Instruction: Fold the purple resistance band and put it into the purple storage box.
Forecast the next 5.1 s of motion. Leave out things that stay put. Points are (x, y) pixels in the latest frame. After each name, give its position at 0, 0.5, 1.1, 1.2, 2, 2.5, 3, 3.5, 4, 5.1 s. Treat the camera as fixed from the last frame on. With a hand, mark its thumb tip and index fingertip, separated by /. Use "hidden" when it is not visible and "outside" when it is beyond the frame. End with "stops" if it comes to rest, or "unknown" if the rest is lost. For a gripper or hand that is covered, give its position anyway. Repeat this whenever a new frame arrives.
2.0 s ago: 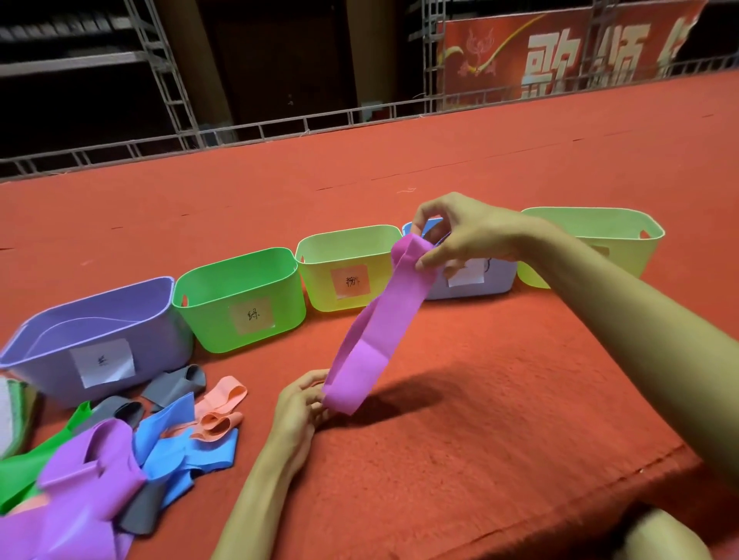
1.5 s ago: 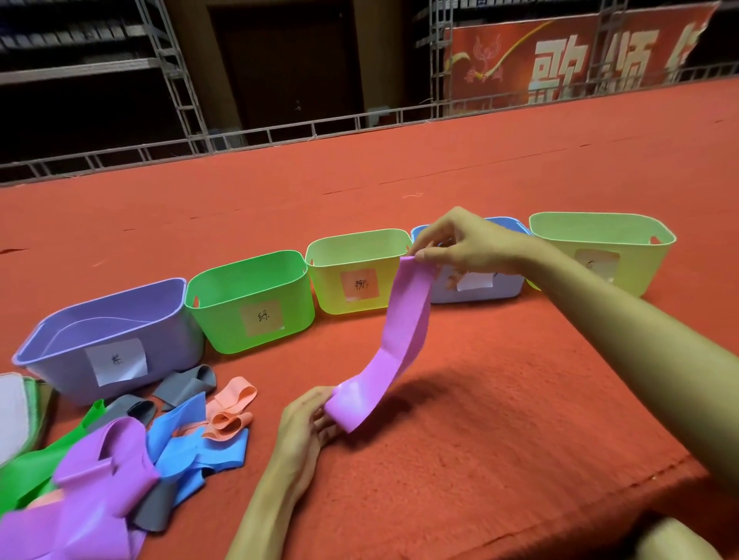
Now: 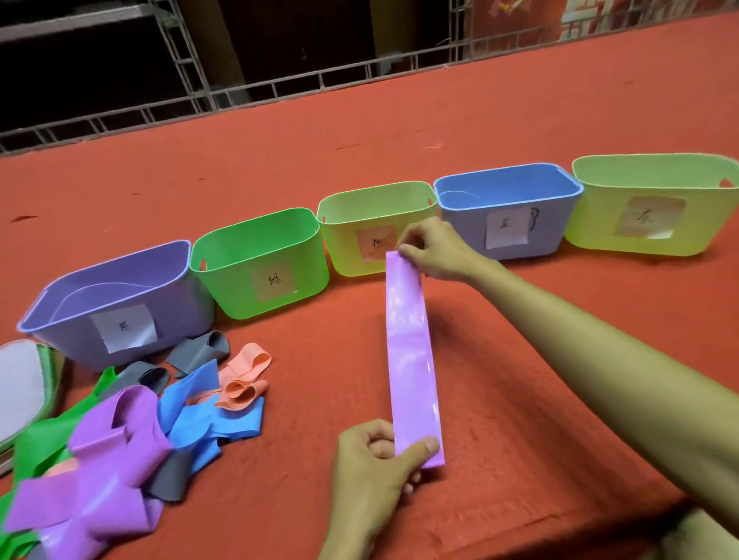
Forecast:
purple resistance band: (411, 356) (409, 381) (413, 382) (412, 382) (411, 387) (410, 394) stops
left hand: (433, 445)/(410, 454) (437, 451)/(408, 437) (427, 464)/(433, 455) (428, 465)/(433, 457) (430, 434)/(423, 428) (388, 296)/(390, 297) (389, 294)/(389, 299) (390, 300)/(390, 302) stops
right hand: (407, 248)/(402, 255) (400, 296)/(400, 300) (403, 297)/(400, 295) (403, 298)/(400, 295) (403, 298)/(403, 298) (405, 296)/(402, 297) (405, 299)/(401, 299) (401, 297)/(403, 299) (401, 302)/(402, 303) (407, 307)/(404, 306)

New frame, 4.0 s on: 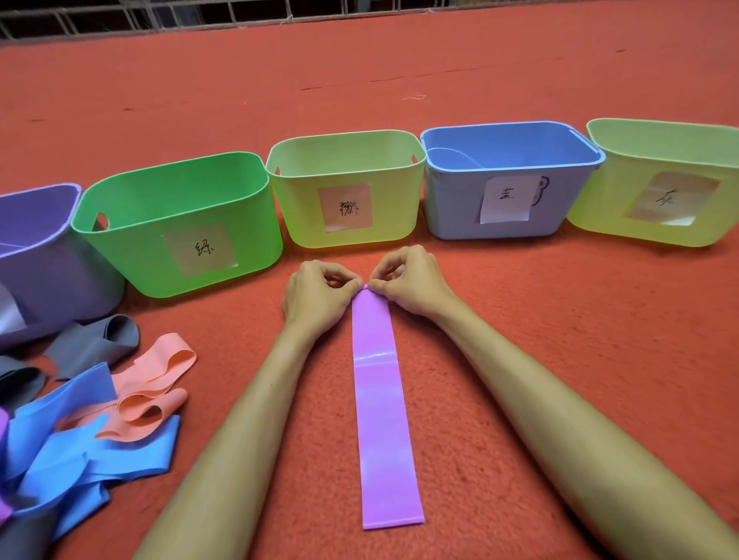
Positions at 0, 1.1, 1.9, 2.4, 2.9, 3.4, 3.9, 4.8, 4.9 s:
left hand: (359, 280)/(360, 284) (360, 287)/(362, 289) (362, 285)/(363, 291) (364, 299)/(364, 296) (366, 299)/(364, 294) (362, 289)/(364, 289) (363, 296)/(363, 291) (356, 300)/(358, 294) (356, 303)/(359, 296)
right hand: (373, 285)/(373, 286) (380, 292)/(376, 290) (378, 292)/(377, 293) (381, 293)/(380, 295) (376, 298)/(376, 300) (375, 288)/(373, 293) (373, 294)/(370, 293) (373, 298)/(372, 296) (375, 300)/(373, 296)

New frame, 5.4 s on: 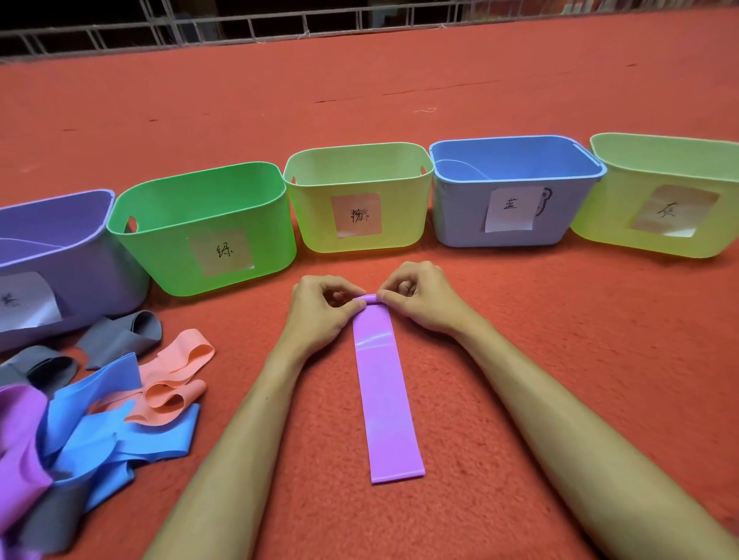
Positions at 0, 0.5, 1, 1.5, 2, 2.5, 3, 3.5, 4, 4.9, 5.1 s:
purple resistance band: (382, 387) (382, 378) (379, 368) (380, 364) (379, 357) (379, 357) (376, 357) (374, 352) (372, 346) (372, 340) (373, 340)
left hand: (363, 302)/(365, 295) (360, 296)/(364, 295) (361, 295)/(363, 285) (354, 289)/(359, 284) (363, 296)/(363, 282) (371, 306)/(364, 301) (362, 292)/(366, 291) (361, 295)/(361, 284) (361, 281)/(366, 293) (360, 284)/(365, 291) (359, 291)/(365, 290)
right hand: (381, 294)/(380, 296) (381, 288)/(380, 290) (385, 281)/(385, 288) (385, 282)/(381, 282) (389, 279)/(385, 282) (385, 283)/(382, 281) (385, 294)/(384, 285) (382, 284)/(380, 288) (386, 291)/(382, 281) stops

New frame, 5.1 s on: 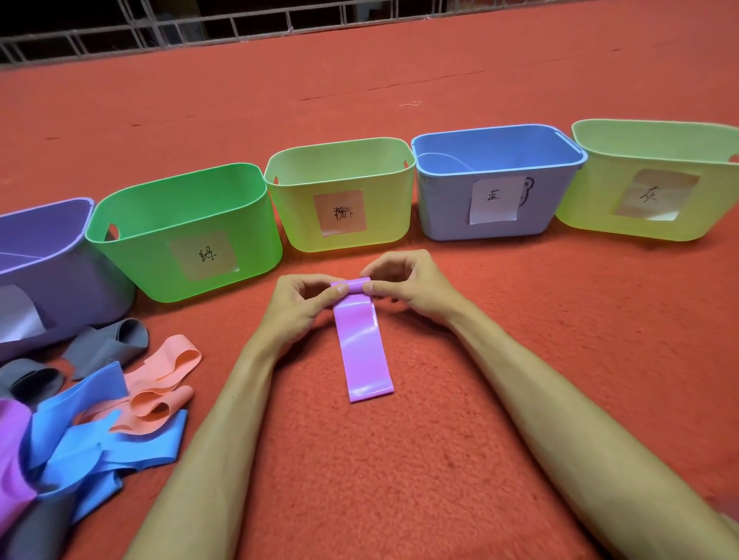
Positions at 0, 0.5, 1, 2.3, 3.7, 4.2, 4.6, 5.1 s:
purple resistance band: (360, 337) (361, 330) (359, 324) (360, 316) (355, 307) (355, 298) (350, 296) (353, 291)

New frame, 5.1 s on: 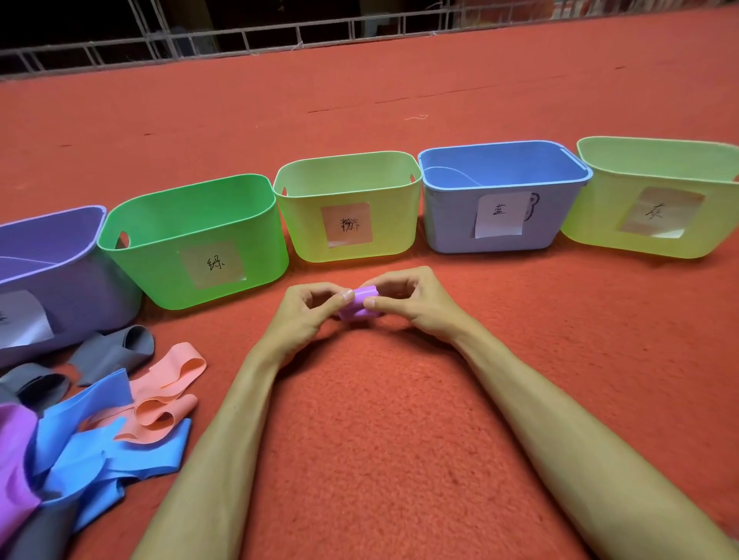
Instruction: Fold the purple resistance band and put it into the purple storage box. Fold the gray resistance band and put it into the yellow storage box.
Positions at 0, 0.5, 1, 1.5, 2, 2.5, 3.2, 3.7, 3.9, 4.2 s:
purple resistance band: (359, 303) (355, 297) (354, 294) (240, 264) outside (32, 233) (20, 252) (10, 268) hidden hidden
gray resistance band: (112, 353) (112, 353) (112, 353) (112, 353) (112, 353) (112, 353) (112, 353) (100, 358) (97, 360) (89, 296)
left hand: (350, 296)/(356, 300) (354, 307)/(353, 294) (355, 308)/(354, 301) (252, 273)/(263, 272) outside (40, 251)/(35, 242) (85, 271)/(75, 259) outside outside (10, 226)/(41, 266)
right hand: (369, 304)/(363, 293) (362, 300)/(362, 299) (364, 306)/(361, 288) (259, 276)/(261, 261) outside (45, 262)/(62, 233) (77, 254)/(60, 235) (97, 368)/(139, 339) (85, 361)/(105, 351) (54, 229)/(52, 231)

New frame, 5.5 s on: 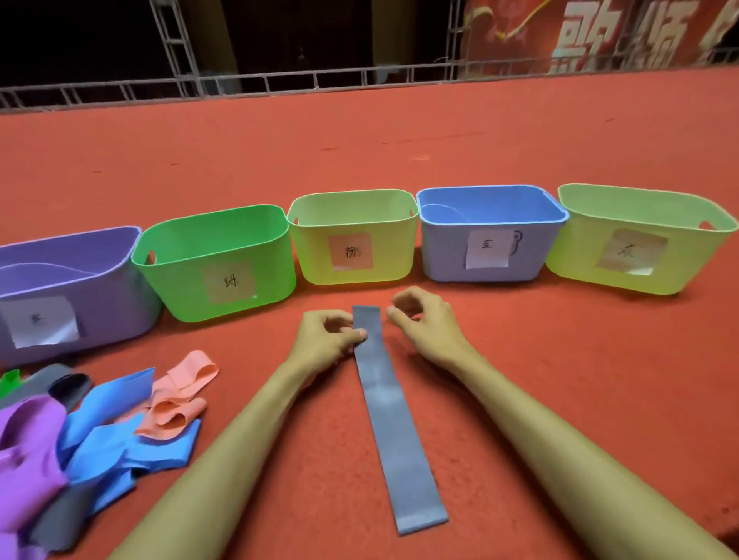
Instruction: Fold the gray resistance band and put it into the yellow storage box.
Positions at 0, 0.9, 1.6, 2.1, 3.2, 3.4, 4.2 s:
gray resistance band: (390, 417) (398, 432) stops
right hand: (390, 313)/(393, 310) (369, 317)/(370, 318) (369, 324)/(376, 324) (375, 327)/(378, 328) (373, 335)/(371, 331) stops

